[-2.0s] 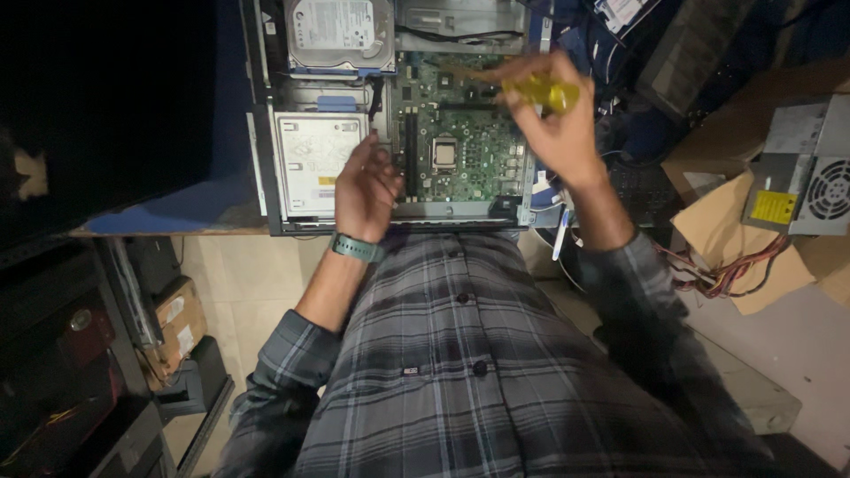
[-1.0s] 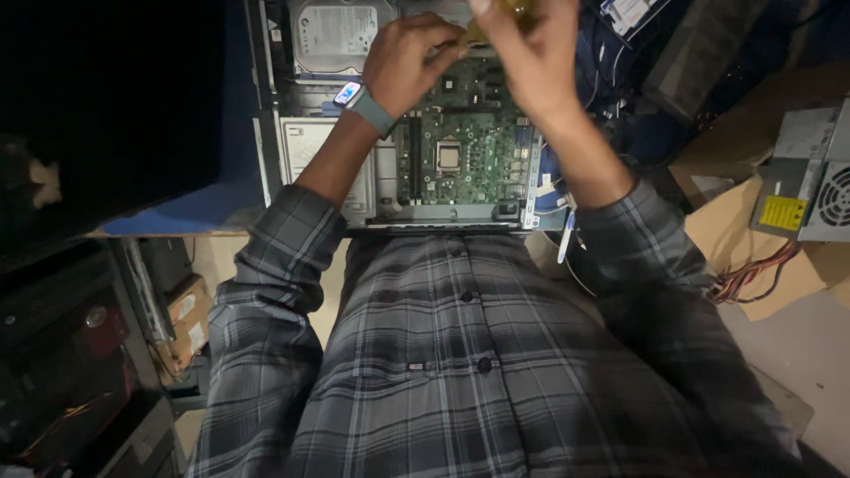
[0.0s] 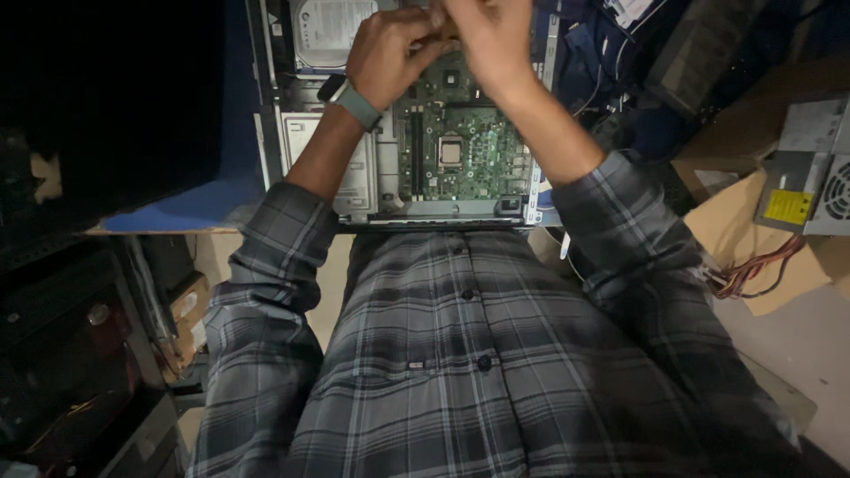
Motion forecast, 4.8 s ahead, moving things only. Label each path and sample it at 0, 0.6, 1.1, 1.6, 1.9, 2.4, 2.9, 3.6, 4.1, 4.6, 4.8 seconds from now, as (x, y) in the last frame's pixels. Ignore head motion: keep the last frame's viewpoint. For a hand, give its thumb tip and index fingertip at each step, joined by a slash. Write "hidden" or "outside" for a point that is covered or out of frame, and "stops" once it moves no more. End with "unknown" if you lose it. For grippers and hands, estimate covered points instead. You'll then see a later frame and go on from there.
long yellow screwdriver: (449, 24) (453, 23) (457, 3) (453, 4) outside (460, 4) stops
left hand: (451, 45)/(439, 34) (448, 48)/(446, 36) (447, 37)/(435, 20) (445, 33)/(442, 18) (446, 31)/(436, 15) (448, 31)/(441, 20) (449, 29)/(444, 9) (445, 31)/(443, 20) (450, 34)/(445, 12) (445, 31)/(442, 8) (449, 32)/(442, 18)

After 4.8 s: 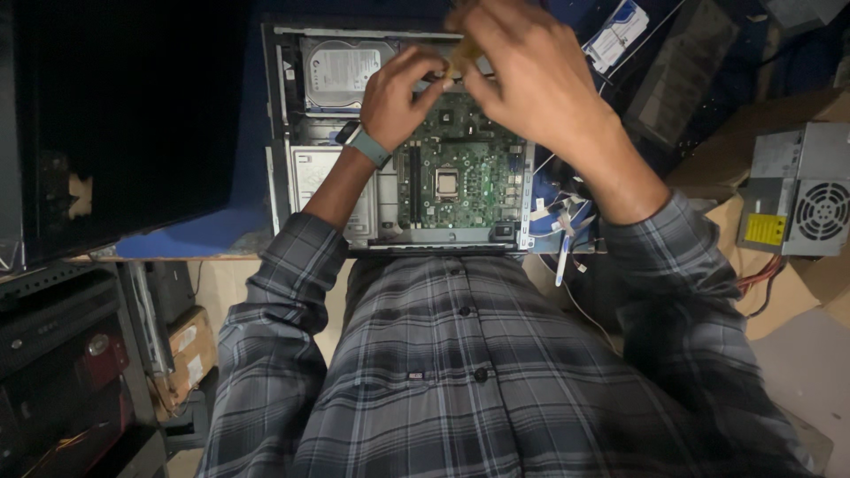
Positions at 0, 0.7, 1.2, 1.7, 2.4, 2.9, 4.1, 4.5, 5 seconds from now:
right hand: (476, 60)/(468, 31) (474, 53)/(469, 26) (472, 55)/(473, 28) (480, 59)/(472, 22) (466, 61)/(473, 11) (466, 63)/(468, 19) (459, 67)/(465, 16) (475, 68)/(473, 21) (470, 65)/(467, 17)

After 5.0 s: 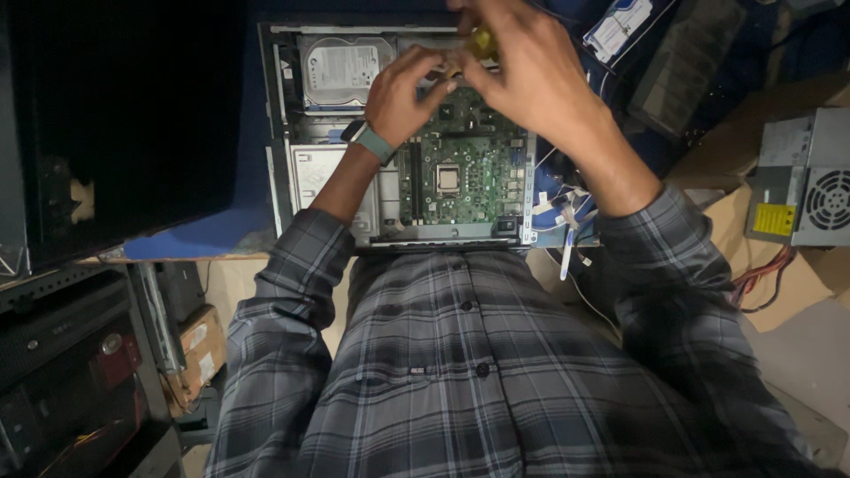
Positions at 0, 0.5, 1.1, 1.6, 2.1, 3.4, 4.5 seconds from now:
long yellow screwdriver: (467, 50) (450, 46) (461, 40) (461, 39) (463, 40) (465, 49) (457, 46)
left hand: (451, 84)/(444, 63) (446, 79)/(430, 74) (441, 79)/(441, 64) (453, 78)/(436, 65) (453, 73)/(435, 68) (451, 75)/(440, 66) (449, 74)/(430, 72)
right hand: (469, 53)/(464, 4) (457, 64)/(459, 5) (478, 54)/(485, 10) (465, 50)/(473, 3) (464, 44)/(475, 12) (470, 41)/(469, 10) (464, 56)/(477, 20)

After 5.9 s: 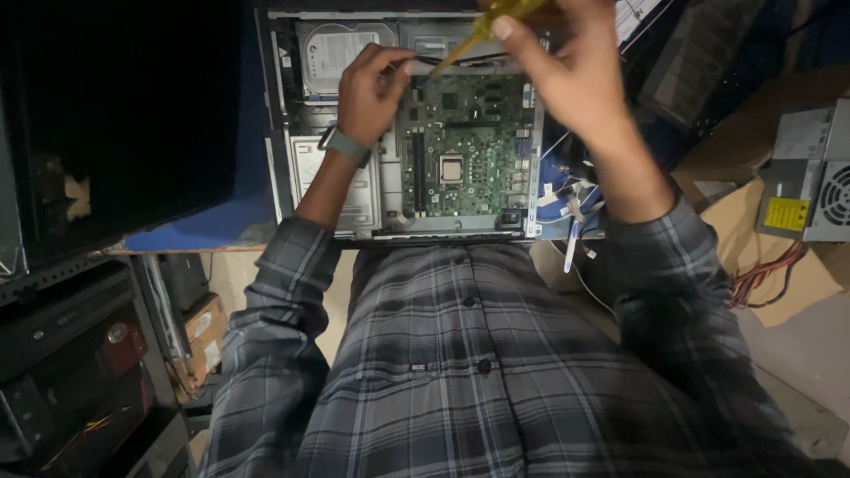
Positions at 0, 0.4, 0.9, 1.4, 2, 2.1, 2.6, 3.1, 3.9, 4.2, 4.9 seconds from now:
long yellow screwdriver: (481, 33) (550, 33) (610, 64) (642, 72) (557, 115) (519, 96) (440, 127) (430, 116) (406, 121) (396, 121) (382, 108)
left hand: (410, 68)/(412, 54) (385, 100)/(387, 81) (398, 132)/(426, 130) (395, 143)/(401, 129) (488, 194)/(499, 188) (491, 177)/(500, 171) (435, 186)/(442, 170) (438, 194)/(442, 162) (417, 189)/(422, 177) (409, 188)/(414, 177) (393, 170)/(369, 126)
right hand: (503, 24)/(506, 5) outside (749, 10)/(724, 10) (787, 55)/(756, 46) (682, 26)/(624, 46) (582, 28)/(549, 21) (452, 185)/(435, 187) (595, 87)/(592, 82) (544, 86)/(553, 73) (546, 95)/(557, 80) (582, 108)/(581, 99)

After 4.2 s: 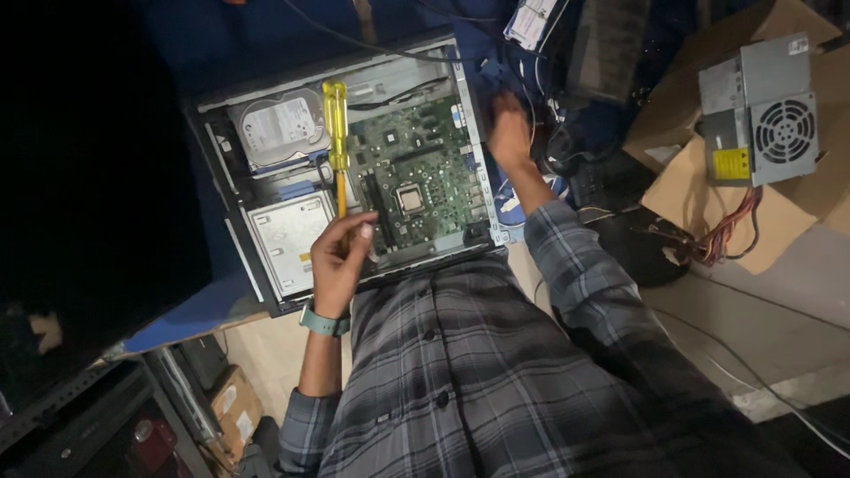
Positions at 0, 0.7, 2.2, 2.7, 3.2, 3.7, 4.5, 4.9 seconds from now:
long yellow screwdriver: (340, 170) (323, 162) (485, 275) (474, 282) (480, 275) (478, 274) (466, 283) (462, 288)
left hand: (370, 229)/(373, 216) (349, 216)/(317, 181) (484, 271)/(488, 255) (489, 261)/(477, 267) (491, 267)/(485, 262) (485, 270)/(484, 259) (488, 263)/(479, 267) (479, 253)/(470, 266)
right hand: (484, 102)/(491, 85) (517, 106)/(515, 98) (556, 311)/(520, 311) (529, 339)/(506, 325) (531, 327)/(504, 316) (526, 319)/(499, 313) (496, 335)/(481, 324) (480, 340)/(481, 305)

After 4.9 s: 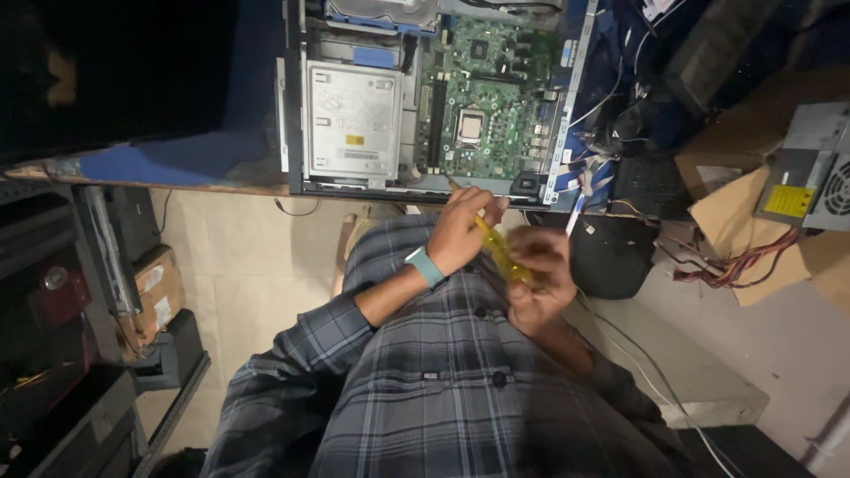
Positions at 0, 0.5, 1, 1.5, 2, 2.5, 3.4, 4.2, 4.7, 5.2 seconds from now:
long yellow screwdriver: (487, 235) (489, 244) (486, 237) (477, 244) (493, 231) (500, 238) (506, 232) (499, 225) (489, 215) (491, 213)
left hand: (503, 209)/(488, 219) (518, 250)/(496, 244) (519, 244)/(488, 244) (511, 246)/(477, 247) (515, 247)/(523, 230) (523, 246)/(526, 228) (530, 248)/(518, 232) (504, 228)/(499, 221) (506, 220)/(487, 215) (493, 247)/(515, 200)
right hand: (513, 287)/(516, 255) (514, 291)/(518, 265) (491, 259)/(496, 279) (471, 270)/(491, 287) (510, 265)/(515, 271) (549, 280)/(531, 278) (533, 268)/(554, 254) (540, 254)/(535, 237) (506, 248)/(529, 228) (502, 247)/(507, 221)

